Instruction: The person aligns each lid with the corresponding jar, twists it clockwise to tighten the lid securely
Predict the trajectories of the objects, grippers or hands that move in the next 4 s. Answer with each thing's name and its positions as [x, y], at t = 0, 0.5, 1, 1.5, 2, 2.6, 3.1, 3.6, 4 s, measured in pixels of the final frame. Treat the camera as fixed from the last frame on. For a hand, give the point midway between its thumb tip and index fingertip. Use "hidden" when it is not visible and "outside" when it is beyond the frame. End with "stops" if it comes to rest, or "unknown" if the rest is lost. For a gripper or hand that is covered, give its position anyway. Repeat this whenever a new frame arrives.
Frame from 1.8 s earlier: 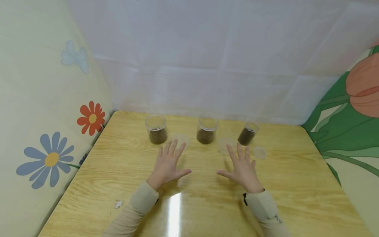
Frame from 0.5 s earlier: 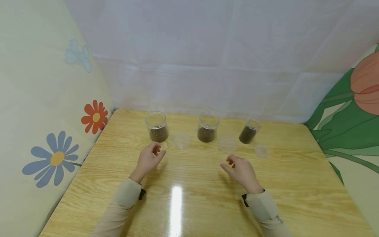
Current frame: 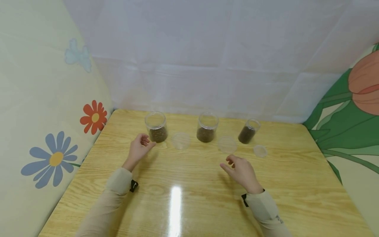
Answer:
wide clear jar with dark contents: [157, 128] [157, 128] [157, 128] [158, 128] [157, 129] [156, 135] [157, 140] stops
left hand: [152, 141] [150, 130] [155, 126] [156, 125] [155, 126] [154, 133] [155, 138] stops
right hand: [225, 165] [225, 164] [225, 164] [222, 161] [218, 158] [219, 160] [213, 154] [201, 147] [191, 144]

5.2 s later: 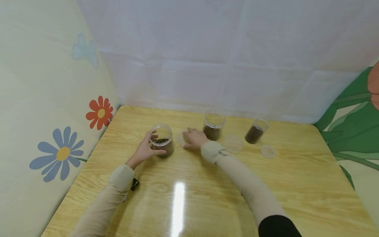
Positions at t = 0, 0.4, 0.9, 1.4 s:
right hand: [184, 141] [185, 141] [188, 142] [193, 144]

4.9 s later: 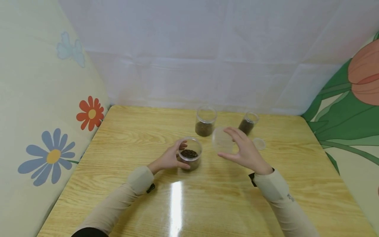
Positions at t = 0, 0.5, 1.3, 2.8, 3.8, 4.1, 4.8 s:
wide clear jar with dark contents: [189, 155] [197, 158] [205, 159] [203, 159] [201, 154] stops
large translucent round lid: [224, 141] [223, 141] [223, 144] [213, 148] stops
left hand: [190, 154] [197, 157] [206, 158] [206, 159] [202, 156] stops
right hand: [224, 143] [223, 143] [223, 144] [215, 151] [216, 152] [216, 152] [213, 152]

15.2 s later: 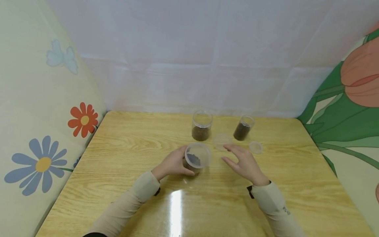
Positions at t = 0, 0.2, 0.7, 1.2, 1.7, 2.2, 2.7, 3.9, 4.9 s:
wide clear jar with dark contents: [195, 159] [194, 160] [193, 160] [190, 160] [182, 160] [176, 159] [171, 157] [163, 144] [160, 133]
large translucent round lid: [198, 155] [196, 155] [195, 155] [191, 156] [182, 155] [176, 154] [170, 151] [162, 138] [159, 126]
left hand: [196, 161] [196, 161] [195, 161] [191, 162] [183, 162] [178, 161] [172, 158] [165, 144] [161, 132]
right hand: [225, 153] [227, 156] [228, 160] stops

